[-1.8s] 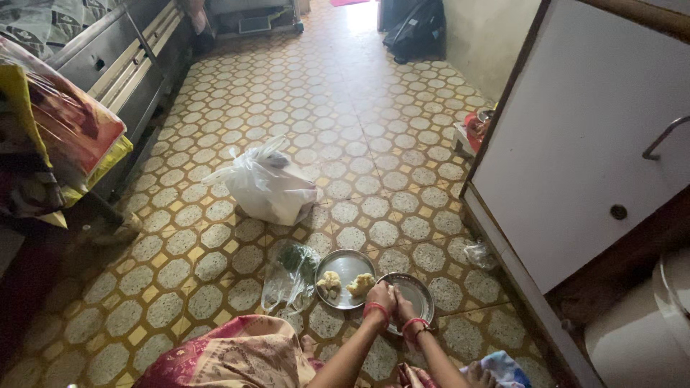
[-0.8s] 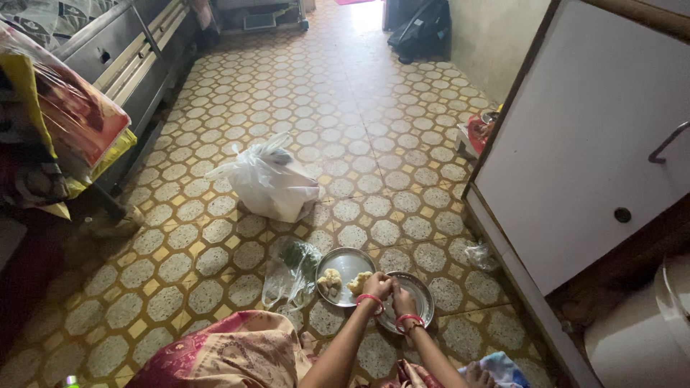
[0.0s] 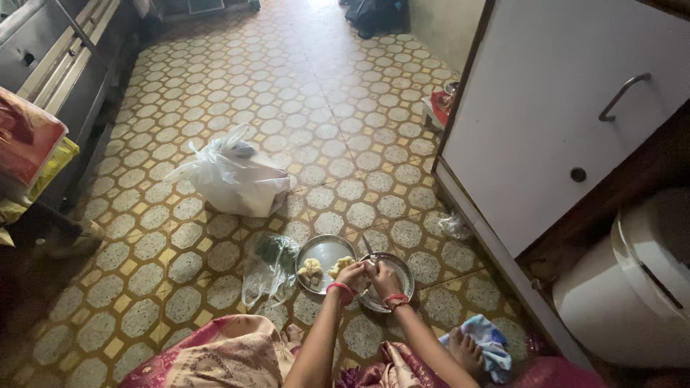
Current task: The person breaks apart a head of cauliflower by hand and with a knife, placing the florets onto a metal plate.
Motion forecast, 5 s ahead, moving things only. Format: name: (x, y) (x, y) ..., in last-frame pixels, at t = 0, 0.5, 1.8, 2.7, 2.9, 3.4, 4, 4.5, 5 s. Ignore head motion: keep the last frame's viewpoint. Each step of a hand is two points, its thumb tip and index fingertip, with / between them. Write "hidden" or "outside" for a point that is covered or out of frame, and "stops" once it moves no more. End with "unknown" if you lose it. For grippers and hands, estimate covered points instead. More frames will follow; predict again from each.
kitchen knife with pink handle: (371, 253) (367, 257) (366, 256) (368, 272) (366, 267) (372, 264) (394, 268) (391, 277) (392, 287)
right hand: (364, 260)/(375, 269) (369, 262)/(368, 272) (370, 264)/(369, 273) (366, 269)/(374, 277) (366, 270)/(374, 277) (376, 260)/(375, 269) (386, 266)/(400, 267) (392, 284)/(386, 274) (390, 285)/(391, 282)

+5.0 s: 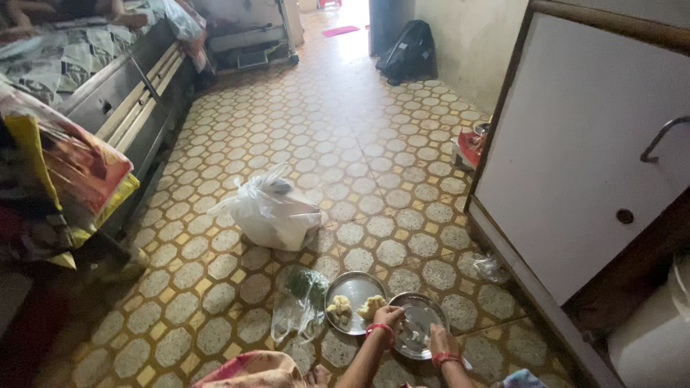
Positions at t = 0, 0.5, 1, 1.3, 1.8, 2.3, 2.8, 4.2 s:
kitchen knife with pink handle: (429, 332) (414, 282) (407, 291) (405, 293) (403, 300) (408, 294) (404, 305) (414, 301)
left hand: (408, 303)/(408, 304) (402, 293)/(406, 296) (402, 296)/(407, 296) (407, 299)/(412, 303) (408, 302)/(412, 304) (411, 301)/(416, 304) (407, 305)/(414, 304) (381, 291)/(392, 290)
right hand: (427, 329)/(428, 326) (399, 300)/(404, 297) (403, 294)/(405, 305) (403, 297)/(406, 305) (403, 300)/(403, 313) (406, 301)/(411, 314) (403, 303)/(406, 315) (410, 305)/(426, 314)

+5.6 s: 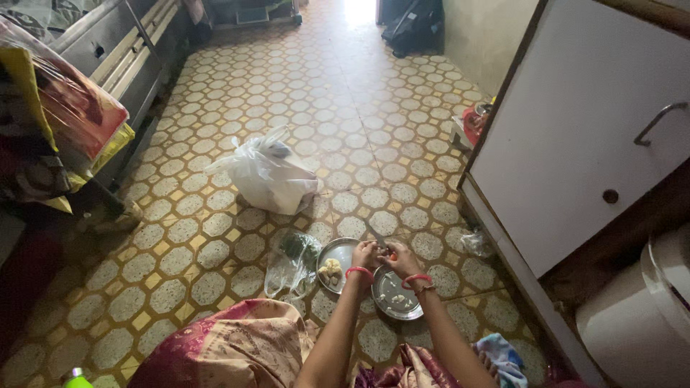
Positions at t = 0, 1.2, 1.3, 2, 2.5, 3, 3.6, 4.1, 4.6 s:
kitchen knife with pink handle: (381, 241) (371, 233) (374, 234) (369, 231) (370, 232) (376, 240) (407, 232) (411, 239) (386, 218)
large cauliflower chunk: (379, 251) (364, 241) (366, 242) (371, 244) (371, 244) (367, 244) (366, 270) stops
medium cauliflower piece: hidden hidden hidden hidden hidden hidden (353, 249) (350, 265) (371, 241)
left hand: (376, 236)/(379, 236) (366, 232)/(365, 217) (363, 222)/(369, 215) (375, 227)/(378, 232) (374, 226)/(378, 233) (352, 225)/(371, 227) (354, 235)/(357, 234) (345, 248)/(348, 252) (367, 222)/(382, 216)
right hand: (378, 258)/(383, 245) (367, 247)/(378, 250) (368, 246)/(378, 251) (373, 253)/(372, 258) (375, 244)/(370, 260) (373, 236)/(372, 256) (415, 220)/(405, 241) (419, 226)/(409, 244) (377, 236)/(381, 230)

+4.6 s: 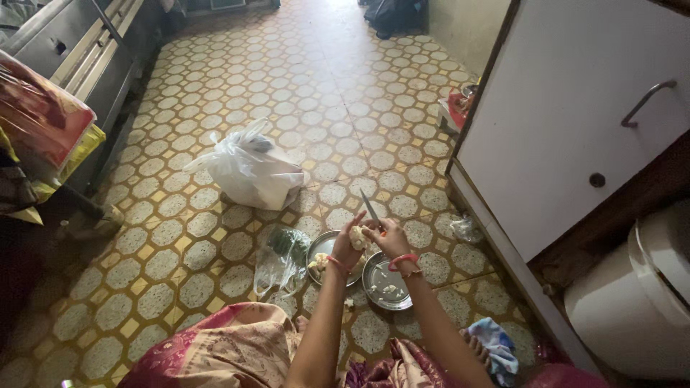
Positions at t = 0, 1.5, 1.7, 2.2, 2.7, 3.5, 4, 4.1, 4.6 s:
kitchen knife with pink handle: (372, 212) (395, 214) (396, 218) (406, 249) (362, 227) (387, 216) (380, 219) (381, 221) (386, 251)
medium cauliflower piece: (358, 236) (372, 243) (371, 248) (361, 245) (357, 240) (362, 232) (364, 234) (365, 235) (380, 259)
left hand: (353, 217)/(368, 209) (374, 228)/(381, 226) (373, 235)/(379, 231) (351, 234)/(361, 231) (356, 227)/(363, 228) (368, 228)/(374, 222) (371, 232)/(378, 228) (375, 233)/(380, 229) (383, 248)/(384, 249)
right hand: (363, 231)/(368, 225) (381, 223)/(383, 230) (382, 230)/(383, 233) (391, 260)/(398, 263) (356, 247)/(366, 235) (376, 232)/(378, 225) (376, 234)/(380, 234) (378, 235)/(383, 237) (391, 247)/(381, 266)

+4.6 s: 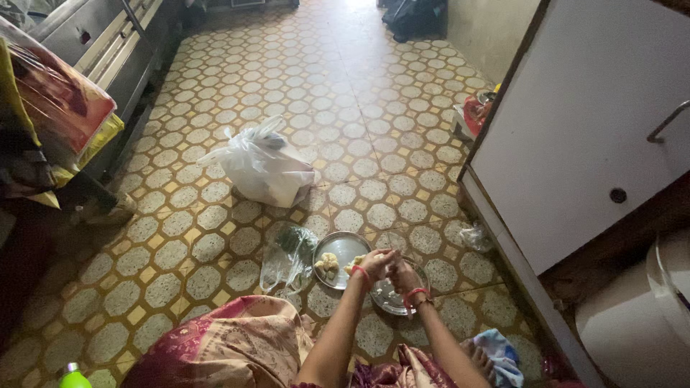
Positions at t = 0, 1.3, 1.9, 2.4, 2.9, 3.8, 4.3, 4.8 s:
medium cauliflower piece: (388, 262) (382, 260) (379, 258) (381, 258) (382, 259) (376, 259) (380, 262) (381, 279)
left hand: (392, 251)/(393, 252) (386, 248)/(391, 253) (387, 255)/(390, 251) (391, 251)/(393, 252) (393, 253)/(394, 254) (386, 257)/(389, 254) (386, 256)/(391, 256) (389, 267)/(388, 271)
right hand: (401, 250)/(389, 269) (396, 244)/(390, 259) (394, 252)/(391, 254) (396, 251)/(384, 254) (396, 252)/(387, 263) (390, 253)/(395, 275) (394, 254)/(403, 277) (403, 253)/(407, 275)

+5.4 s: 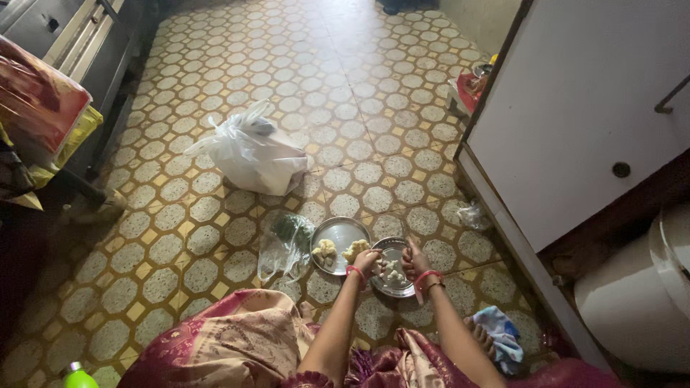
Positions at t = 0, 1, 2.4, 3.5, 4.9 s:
kitchen knife with pink handle: (408, 241) (401, 238) (414, 262) (415, 253) (395, 233)
medium cauliflower piece: (378, 262) (386, 253) (385, 260) (381, 257) (386, 232)
left hand: (382, 251)/(386, 247) (388, 245)/(390, 243) (390, 244)/(390, 249) (383, 238)/(391, 248) (382, 222)/(387, 227)
right hand: (410, 236)/(409, 258) (387, 241)/(386, 242) (398, 254)/(399, 257) (406, 245)/(408, 252) (393, 226)/(391, 229)

